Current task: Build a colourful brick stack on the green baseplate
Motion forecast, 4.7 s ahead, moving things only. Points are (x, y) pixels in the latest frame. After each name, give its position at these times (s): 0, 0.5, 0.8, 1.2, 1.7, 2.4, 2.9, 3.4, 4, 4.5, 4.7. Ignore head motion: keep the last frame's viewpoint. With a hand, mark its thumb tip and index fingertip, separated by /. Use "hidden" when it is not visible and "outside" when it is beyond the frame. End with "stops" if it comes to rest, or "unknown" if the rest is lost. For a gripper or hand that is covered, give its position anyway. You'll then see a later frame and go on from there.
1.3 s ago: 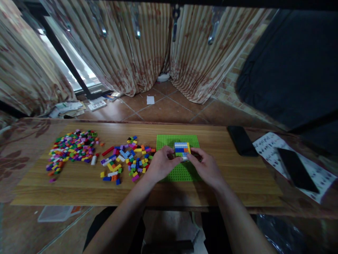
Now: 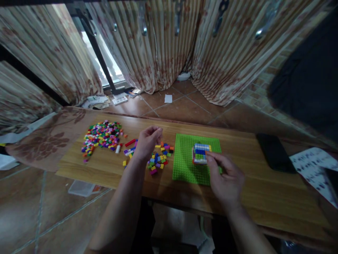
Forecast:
pile of larger colourful bricks: (153, 157) (153, 157) (153, 157) (153, 157) (153, 157) (153, 157) (153, 157) (145, 157) (149, 156) (151, 157) (154, 159)
left hand: (165, 129)/(162, 133) (157, 129)/(154, 132) (155, 131)/(154, 134) (155, 130)/(153, 133) (154, 130)/(152, 133) (131, 155)/(134, 154) (124, 157)/(128, 152) (134, 148)/(139, 148) (133, 149)/(141, 145) (147, 133)/(149, 126) (158, 135)/(161, 130)
right hand: (209, 158)/(205, 156) (163, 170)/(159, 166) (162, 169)/(158, 165) (165, 166)/(161, 163) (168, 164)/(165, 160) (167, 165)/(165, 163) (167, 166)/(165, 165) (167, 166)/(165, 165) (168, 166)/(165, 166) (172, 162)/(170, 153) (169, 160)/(170, 148)

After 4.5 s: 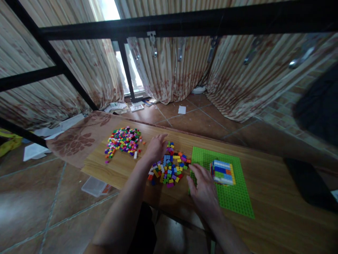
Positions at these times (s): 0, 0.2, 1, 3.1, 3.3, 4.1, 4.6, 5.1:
left hand: (166, 142)/(168, 135) (176, 145)/(179, 141) (159, 144)/(163, 142) (151, 140)/(152, 143) (155, 139)/(155, 142) (156, 140)/(157, 141) (158, 141)/(159, 142) (159, 140)/(160, 142)

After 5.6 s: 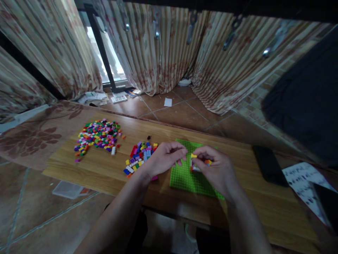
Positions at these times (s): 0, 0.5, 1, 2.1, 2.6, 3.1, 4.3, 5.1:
small yellow brick: (194, 156) (196, 155) (194, 156) (162, 168) hidden hidden hidden hidden
left hand: (190, 152)/(188, 159) (196, 155)/(191, 165) (195, 157)/(192, 161) (156, 134)/(155, 138) (158, 134)/(156, 138) (159, 134)/(157, 139) (190, 159)/(184, 167) (198, 167)/(194, 172)
right hand: (193, 158)/(193, 157) (195, 158)/(193, 154) (192, 158)/(191, 155) (164, 169)/(159, 171) (161, 171)/(159, 173) (161, 170)/(159, 172) (198, 170)/(195, 171) (199, 166)/(200, 168)

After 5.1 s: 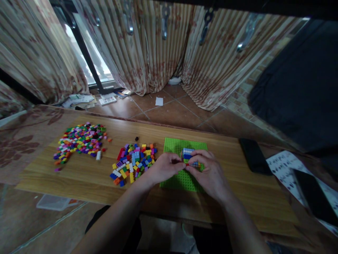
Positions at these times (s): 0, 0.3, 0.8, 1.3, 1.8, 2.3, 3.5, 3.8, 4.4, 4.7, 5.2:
small red brick: (186, 165) (188, 165) (186, 165) (180, 169) stops
left hand: (186, 165)/(182, 171) (188, 165)/(184, 169) (187, 165)/(184, 168) (169, 150)/(168, 154) (177, 156)/(177, 161) (179, 153)/(178, 152) (182, 155)/(184, 148) (179, 152)/(181, 147) (131, 150)/(134, 150) (129, 160)/(133, 156) (130, 162)/(132, 160)
right hand: (187, 164)/(188, 166) (194, 158)/(194, 149) (188, 163)/(190, 149) (194, 152)/(194, 146) (192, 152)/(191, 146) (194, 149)/(190, 146) (189, 154)/(182, 147) (190, 151)/(185, 146) (194, 149)/(192, 146) stops

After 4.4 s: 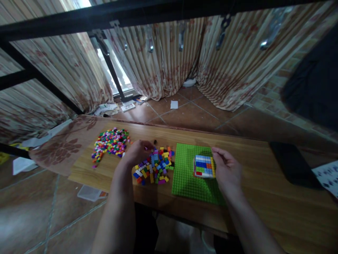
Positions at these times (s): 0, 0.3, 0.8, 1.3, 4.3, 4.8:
left hand: (151, 152)/(154, 152) (150, 160)/(152, 158) (150, 162)/(152, 161) (154, 162)/(154, 159) (142, 158)/(144, 158) (195, 149)/(199, 148)

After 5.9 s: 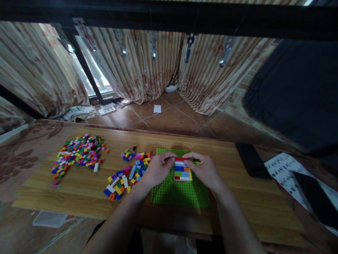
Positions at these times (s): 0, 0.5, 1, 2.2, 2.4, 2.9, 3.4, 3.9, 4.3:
left hand: (174, 159)/(179, 159) (177, 159)/(178, 165) (177, 159)/(179, 162) (171, 149)/(173, 154) (164, 147)/(173, 146) (169, 156)/(173, 145) stops
right hand: (185, 161)/(181, 159) (184, 160)/(181, 160) (185, 157)/(181, 160) (205, 145)/(199, 149) (207, 144)/(197, 147) (209, 151)/(188, 146) (207, 151)/(185, 144) (205, 152)/(185, 144) (204, 152)/(185, 144)

